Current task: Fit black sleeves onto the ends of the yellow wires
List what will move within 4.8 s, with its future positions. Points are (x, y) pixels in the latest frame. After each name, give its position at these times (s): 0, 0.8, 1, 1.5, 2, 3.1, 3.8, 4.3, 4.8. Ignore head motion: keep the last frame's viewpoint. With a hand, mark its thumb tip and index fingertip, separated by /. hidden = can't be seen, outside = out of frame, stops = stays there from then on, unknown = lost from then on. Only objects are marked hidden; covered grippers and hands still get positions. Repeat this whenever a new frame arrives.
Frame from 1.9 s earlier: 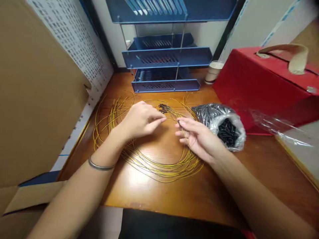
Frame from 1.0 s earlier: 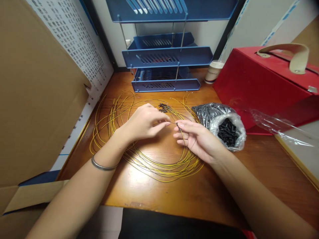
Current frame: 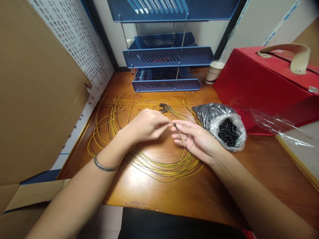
left hand: (170, 126)/(168, 130) (173, 124)/(170, 126) (172, 122)/(170, 125) (176, 121)/(175, 123) (171, 117)/(171, 119) (166, 110)/(165, 113) (171, 120)/(171, 122) stops

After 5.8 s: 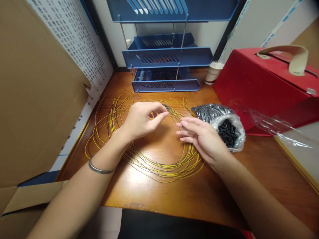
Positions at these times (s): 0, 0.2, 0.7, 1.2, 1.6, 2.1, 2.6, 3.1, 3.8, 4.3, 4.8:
yellow wire: hidden hidden (150, 151) (163, 158) (188, 161) (194, 170) (181, 139) (198, 101) (160, 145) (190, 164) (189, 163)
left hand: (167, 114)/(166, 117) (168, 114)/(163, 116) (174, 113)/(171, 121) (180, 112)/(181, 112) (136, 106)/(132, 105) (133, 108)/(132, 109) (164, 93)/(153, 93) (160, 99)/(156, 94) (122, 106)/(136, 103) (162, 142)/(167, 142) (152, 157)/(151, 161)
right hand: (182, 121)/(182, 119) (211, 115)/(214, 115) (232, 123)/(232, 123) (173, 134)/(175, 144) (190, 119)/(187, 122) (192, 122)/(193, 122) (179, 114)/(171, 119) (267, 39)/(249, 48) (195, 113)/(198, 121) (196, 124)/(202, 127) (191, 111)/(192, 108)

